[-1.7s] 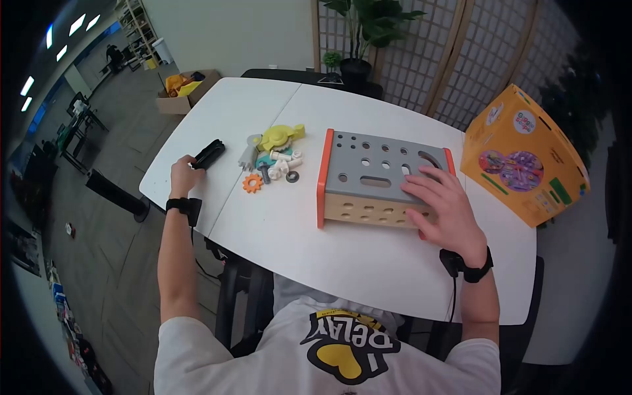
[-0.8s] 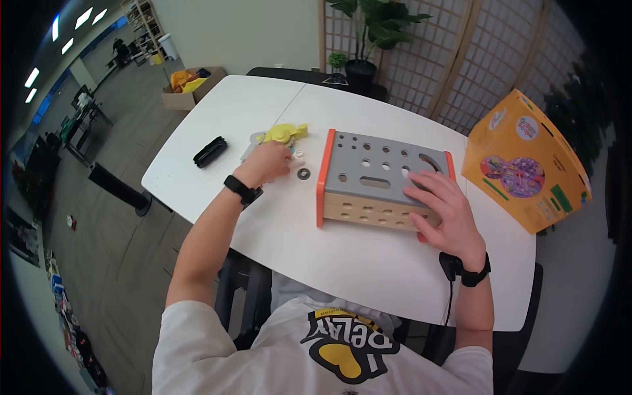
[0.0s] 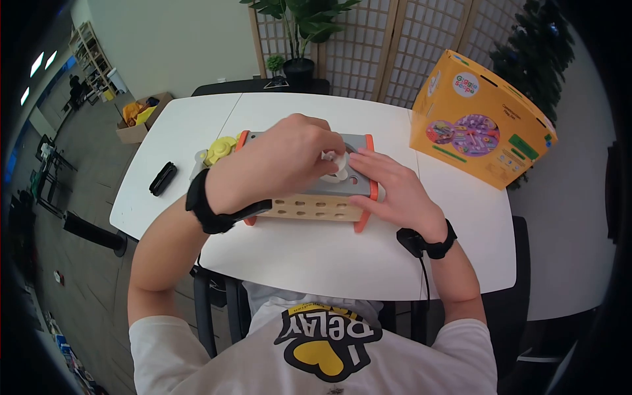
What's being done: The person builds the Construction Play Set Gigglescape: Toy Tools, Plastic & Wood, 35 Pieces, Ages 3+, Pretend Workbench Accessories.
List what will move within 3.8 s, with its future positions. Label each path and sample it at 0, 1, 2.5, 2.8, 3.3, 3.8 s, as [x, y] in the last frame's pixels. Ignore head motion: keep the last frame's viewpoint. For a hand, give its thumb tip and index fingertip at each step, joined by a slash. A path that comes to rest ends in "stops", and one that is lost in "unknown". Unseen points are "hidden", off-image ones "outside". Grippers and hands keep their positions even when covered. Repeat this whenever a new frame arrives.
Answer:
white toy bolt: [337, 166] [356, 172] [355, 176] [357, 175] [361, 172] [355, 179]
left hand: [333, 166]/[337, 156] [351, 169]/[357, 165] [351, 172]/[357, 170] [354, 170]/[358, 163] [364, 165]/[370, 164] [343, 176]/[355, 176]
right hand: [353, 201]/[355, 162] [352, 203]/[356, 174] stops

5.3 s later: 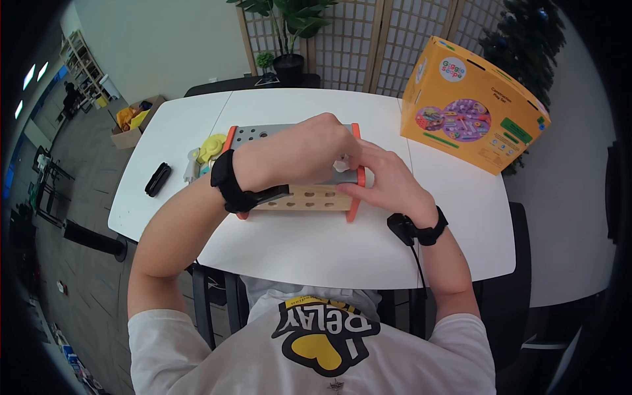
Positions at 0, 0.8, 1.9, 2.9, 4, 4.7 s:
left hand: [333, 162]/[348, 163] [343, 148]/[351, 150] [339, 165]/[350, 164] [337, 152]/[340, 150] [340, 168]/[350, 165] [346, 156]/[351, 150]

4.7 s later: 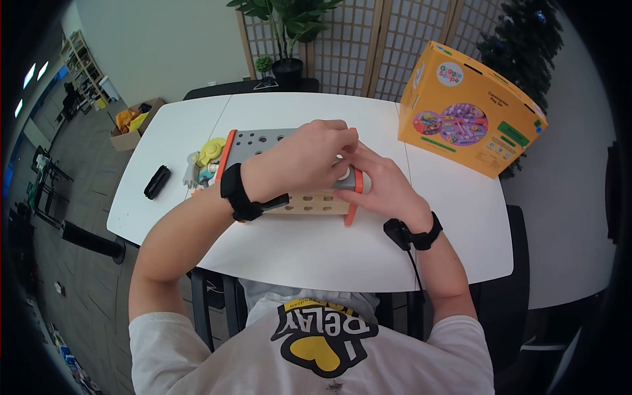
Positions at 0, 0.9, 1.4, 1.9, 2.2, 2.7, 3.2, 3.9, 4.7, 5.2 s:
wooden toy workbench with grey top and orange ends: [293, 178] [293, 178] [293, 178] [294, 161] [296, 162] [298, 164] [302, 164] [304, 163] [328, 166] [333, 155]
white toy bolt: [344, 172] [345, 174] [335, 177] [325, 178] stops
grey toy bolt: hidden hidden hidden [203, 189] [203, 189] [196, 187] [239, 188] [294, 190] [328, 184] [328, 184]
left hand: [344, 161]/[349, 154] [335, 177]/[336, 170] [326, 180]/[343, 171] [211, 135]/[215, 132] [202, 184]/[206, 172] [193, 189]/[197, 180] [246, 198]/[243, 178] [314, 203]/[297, 187] [258, 201]/[288, 192] [273, 179]/[301, 179]
right hand: [338, 195]/[339, 156] [339, 194]/[342, 149] [338, 196]/[338, 152] [337, 188]/[350, 156] [334, 197]/[353, 163] [345, 217]/[354, 167] [343, 218]/[353, 168] [344, 214]/[353, 168] [395, 187]/[395, 146] [388, 206]/[383, 171]

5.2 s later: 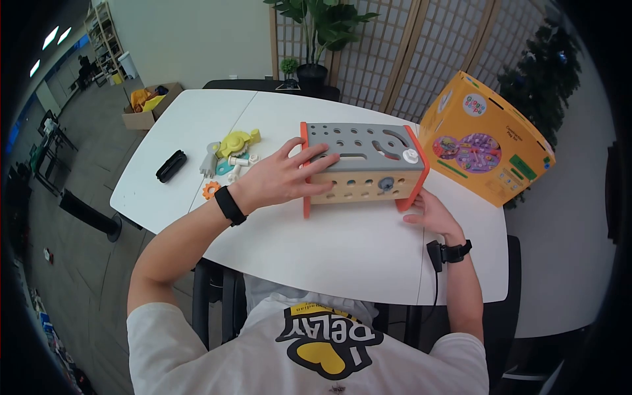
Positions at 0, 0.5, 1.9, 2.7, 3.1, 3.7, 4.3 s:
wooden toy workbench with grey top and orange ends: [361, 166] [358, 165] [343, 190] [351, 203] stops
grey toy bolt: [386, 184] [386, 184] [386, 184] [386, 184] [386, 184] [346, 186] [320, 188]
grey toy nut: [261, 176] [261, 176] [261, 176] [283, 166] [298, 161] [343, 153] hidden
left hand: [302, 180]/[330, 184] [291, 174]/[324, 159] [301, 238]/[300, 208] [254, 187]/[257, 180] [298, 167]/[299, 156] [334, 173]/[336, 158] [318, 179]/[303, 177]
right hand: [403, 221]/[402, 187] [418, 185]/[417, 160] [391, 139]/[378, 125] [376, 157]/[367, 141] [356, 185]/[350, 159] [343, 164]/[339, 144] [364, 175]/[365, 167]

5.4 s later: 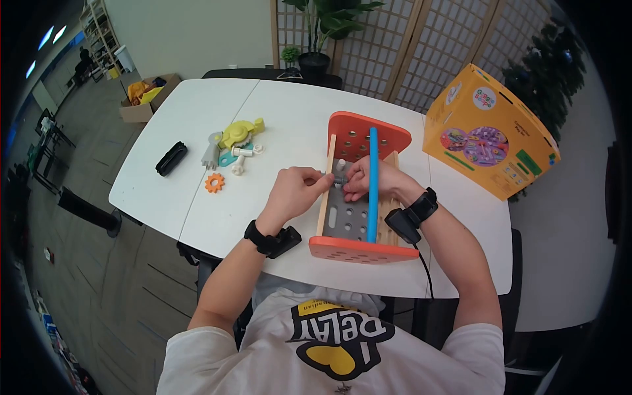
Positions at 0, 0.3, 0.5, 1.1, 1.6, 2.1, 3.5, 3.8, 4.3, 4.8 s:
right hand: [342, 183]/[345, 185] [341, 170]/[348, 188] [340, 167]/[347, 180] [338, 179]/[347, 181] [338, 164]/[345, 182] [343, 166]/[343, 182] [338, 167]/[343, 179] [338, 183]/[343, 181] [337, 180]/[342, 182] [338, 173]/[341, 182]

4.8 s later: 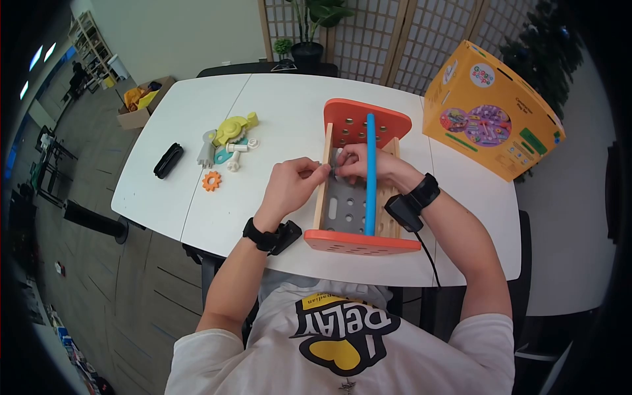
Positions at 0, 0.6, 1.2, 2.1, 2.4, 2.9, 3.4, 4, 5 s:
wooden toy workbench with grey top and orange ends: [361, 182] [361, 182] [361, 182] [361, 182] [361, 182] [361, 182] [361, 182] [361, 182] [344, 166]
left hand: [327, 168]/[319, 172] [328, 168]/[319, 172] [328, 167]/[319, 172] [327, 168]/[320, 171] [327, 167]/[319, 172] [327, 167]/[319, 171] [327, 167]/[319, 172] [327, 168]/[320, 168] [266, 158]/[269, 173]
right hand: [334, 161]/[338, 171] [333, 166]/[337, 171] [333, 169]/[338, 173] [331, 169]/[337, 171] [332, 166]/[337, 172] [331, 164]/[338, 172] [332, 160]/[337, 178] [336, 161]/[338, 166] [418, 117]/[405, 134]

